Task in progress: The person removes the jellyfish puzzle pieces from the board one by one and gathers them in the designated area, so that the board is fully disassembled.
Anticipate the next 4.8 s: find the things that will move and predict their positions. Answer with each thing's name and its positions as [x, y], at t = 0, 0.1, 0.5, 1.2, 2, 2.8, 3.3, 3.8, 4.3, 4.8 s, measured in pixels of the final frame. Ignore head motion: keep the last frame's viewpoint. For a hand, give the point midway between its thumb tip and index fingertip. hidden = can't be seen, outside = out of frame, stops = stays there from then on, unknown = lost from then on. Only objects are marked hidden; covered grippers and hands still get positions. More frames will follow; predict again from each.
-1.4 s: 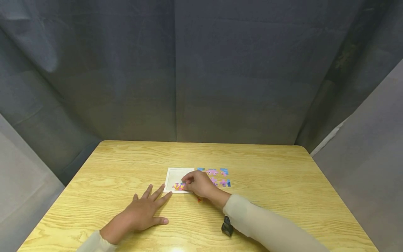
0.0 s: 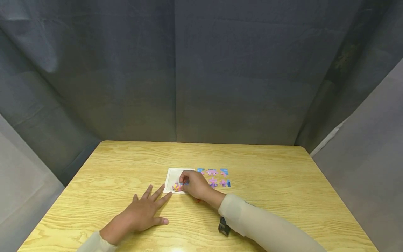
pink and orange tentacle edge puzzle piece: [178, 187] [178, 187] [177, 186] [185, 186] [202, 190] [212, 197] stops
right hand: [187, 185] [187, 185] [187, 184] [194, 183] [211, 186] [222, 192] [222, 193] [222, 193] [222, 193] [219, 190]

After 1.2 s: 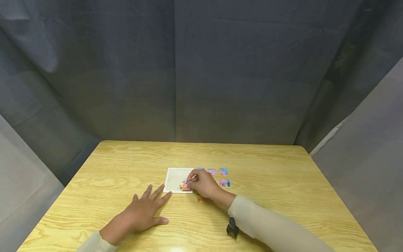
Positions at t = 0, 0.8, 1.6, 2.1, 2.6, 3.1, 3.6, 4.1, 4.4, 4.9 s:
pink and orange tentacle edge puzzle piece: [185, 186] [202, 190] [212, 196] [213, 197] [214, 197] [214, 197] [213, 198] [213, 198] hidden hidden
right hand: [194, 183] [211, 185] [222, 192] [222, 193] [222, 193] [222, 193] [219, 190] [209, 186] [204, 185] [197, 184]

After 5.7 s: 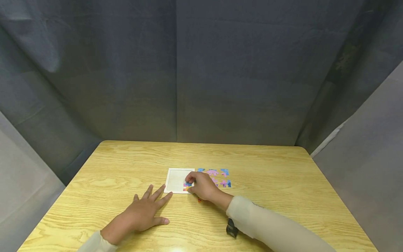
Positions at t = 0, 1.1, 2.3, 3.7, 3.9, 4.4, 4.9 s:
purple, blue and yellow corner puzzle piece: [187, 186] [187, 186] [192, 187] [223, 192] [227, 194] [229, 197] hidden
right hand: [194, 186] [193, 183] [198, 182] [228, 185] [231, 187] [234, 190] unknown

